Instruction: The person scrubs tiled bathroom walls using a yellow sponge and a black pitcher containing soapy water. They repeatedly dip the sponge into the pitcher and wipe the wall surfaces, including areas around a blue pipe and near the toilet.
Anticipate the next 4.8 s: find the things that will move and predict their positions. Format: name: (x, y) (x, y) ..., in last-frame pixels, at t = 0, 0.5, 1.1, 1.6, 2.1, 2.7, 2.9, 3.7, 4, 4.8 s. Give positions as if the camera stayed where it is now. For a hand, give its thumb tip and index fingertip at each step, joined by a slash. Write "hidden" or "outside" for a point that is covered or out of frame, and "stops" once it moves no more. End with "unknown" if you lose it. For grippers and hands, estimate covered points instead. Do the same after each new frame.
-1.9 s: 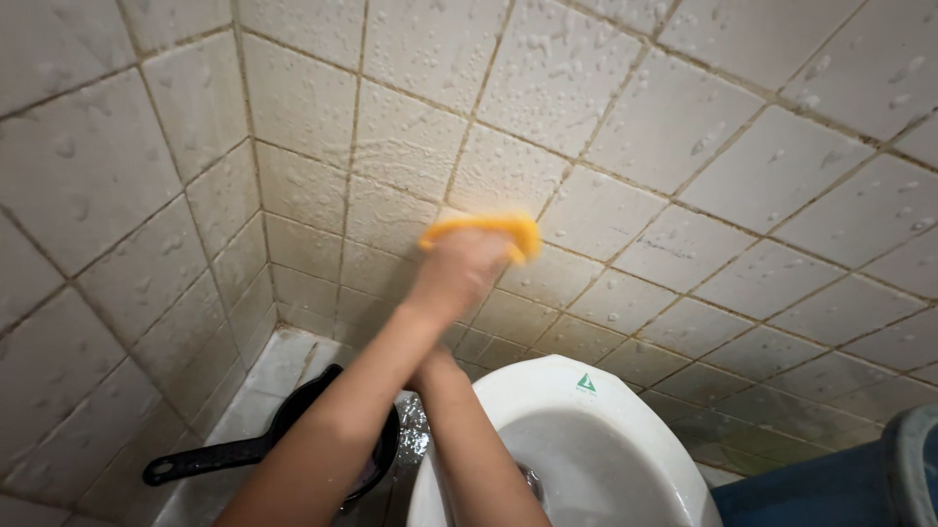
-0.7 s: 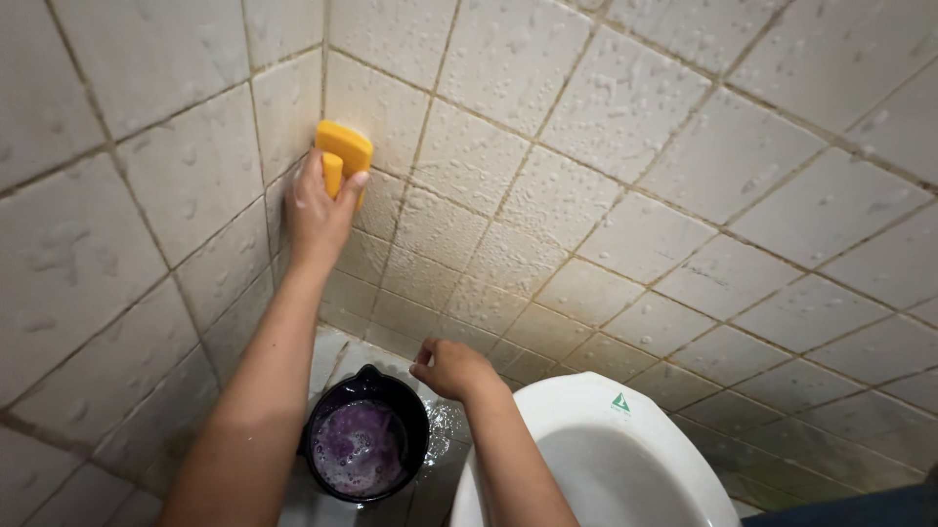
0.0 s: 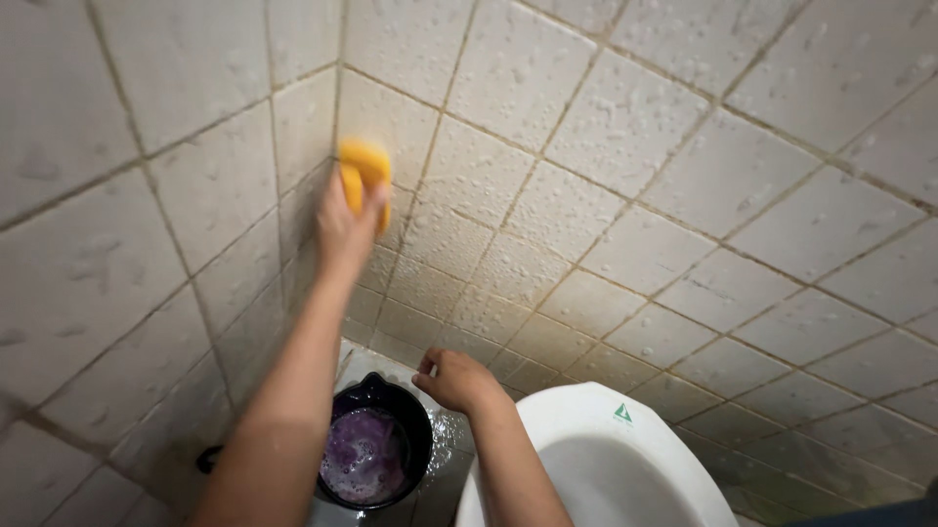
yellow scrub brush: (365, 179) (490, 227) (445, 244) (422, 269) (427, 223) (448, 227) (428, 306) (527, 240) (524, 276) (523, 329)
left hand: (387, 187)/(342, 164) (494, 245)/(475, 235) (456, 265)/(434, 251) (415, 261)/(428, 266) (372, 267)/(386, 270) (362, 344)/(371, 342) (380, 328)/(389, 328) (393, 294)/(368, 276) (390, 291)/(367, 270) (387, 294)/(380, 266)
right hand: (417, 382)/(429, 376) (417, 380)/(428, 373) (416, 391)/(429, 383) (431, 304)/(440, 285) (432, 262)/(437, 260) (457, 263)/(467, 266) (442, 322)/(441, 318) (541, 272)/(543, 268) (543, 298)/(545, 300) (529, 336)/(527, 332)

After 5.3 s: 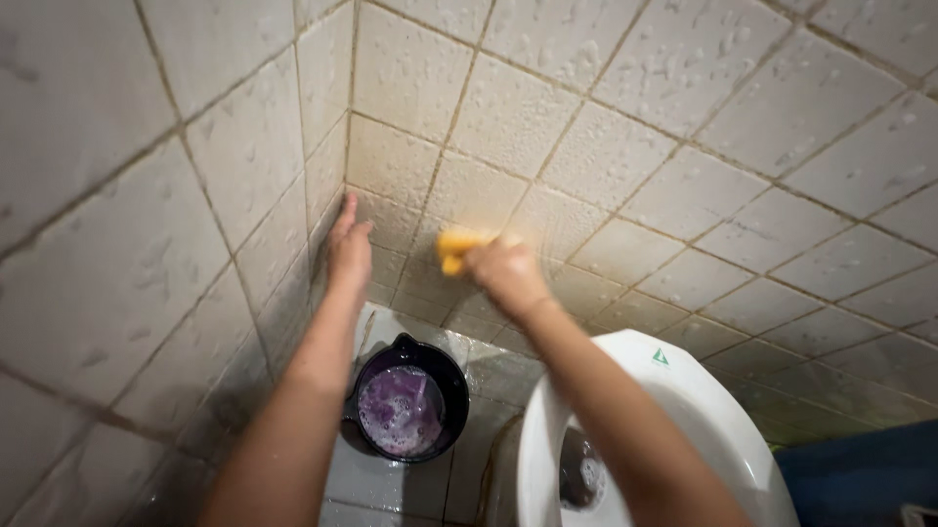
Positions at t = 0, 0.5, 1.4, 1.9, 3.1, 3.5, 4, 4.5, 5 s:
yellow scrub brush: (469, 250) (505, 146) (412, 340) (397, 339) (399, 189) (394, 299) (363, 299) (419, 321) (367, 309)
black pitcher with long handle: (407, 400) (407, 400) (405, 416) (388, 324) (403, 396) (434, 421) (434, 421) (422, 435) (426, 436)
left hand: (368, 222)/(351, 194) (361, 231)/(361, 202) (369, 390)/(361, 376) (361, 332)/(339, 315) (364, 395)/(353, 389) (382, 314)/(388, 330) (379, 308)/(361, 314) (438, 335)/(429, 344) (377, 318)/(367, 320)
right hand: (481, 262)/(480, 265) (524, 178)/(528, 182) (399, 354)/(415, 325) (398, 340)/(411, 330) (418, 224)/(419, 217) (399, 320)/(400, 316) (390, 360)/(398, 336) (449, 412)/(455, 394) (470, 421)/(480, 395)

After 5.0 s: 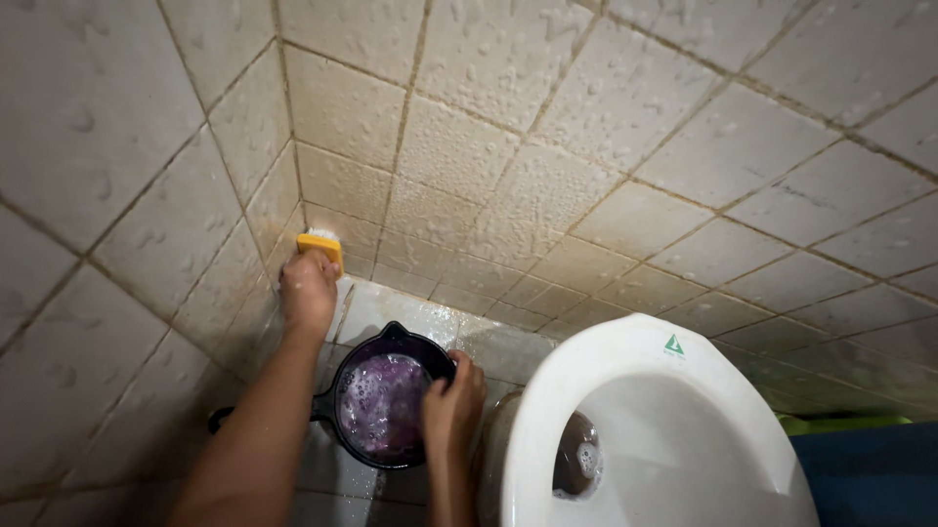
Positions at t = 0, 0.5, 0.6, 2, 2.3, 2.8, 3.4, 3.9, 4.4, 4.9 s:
yellow scrub brush: (321, 252) (303, 245) (305, 243) (440, 266) (523, 134) (397, 259) (565, 65) (472, 162) (435, 167) (397, 139)
black pitcher with long handle: (391, 398) (381, 390) (377, 389) (403, 384) (393, 421) stops
left hand: (334, 263)/(323, 265) (327, 254)/(308, 260) (331, 256)/(323, 262) (447, 286)/(430, 274) (503, 180)/(500, 172) (394, 289)/(379, 264) (323, 201)/(367, 137) (291, 192)/(260, 154) (289, 197)/(211, 137) (235, 184)/(203, 128)
right hand: (441, 382)/(455, 353) (411, 391)/(426, 360) (411, 392)/(425, 362) (429, 386)/(445, 360) (421, 380)/(436, 355) (442, 365)/(458, 350) (531, 112)/(532, 101) (429, 211)/(450, 196) (401, 220)/(434, 199) (342, 190)/(387, 167)

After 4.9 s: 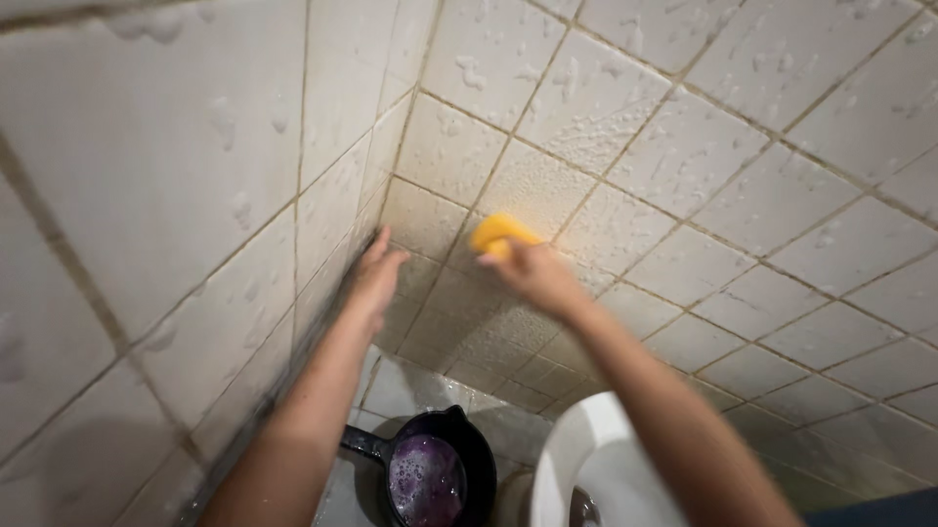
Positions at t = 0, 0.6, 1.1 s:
yellow scrub brush: (506, 239) (478, 240) (453, 215)
left hand: (405, 256)/(383, 229) (389, 238)/(391, 237) (393, 283)/(389, 275)
right hand: (480, 258)/(494, 253) (438, 248)/(459, 249) (409, 221)/(431, 218)

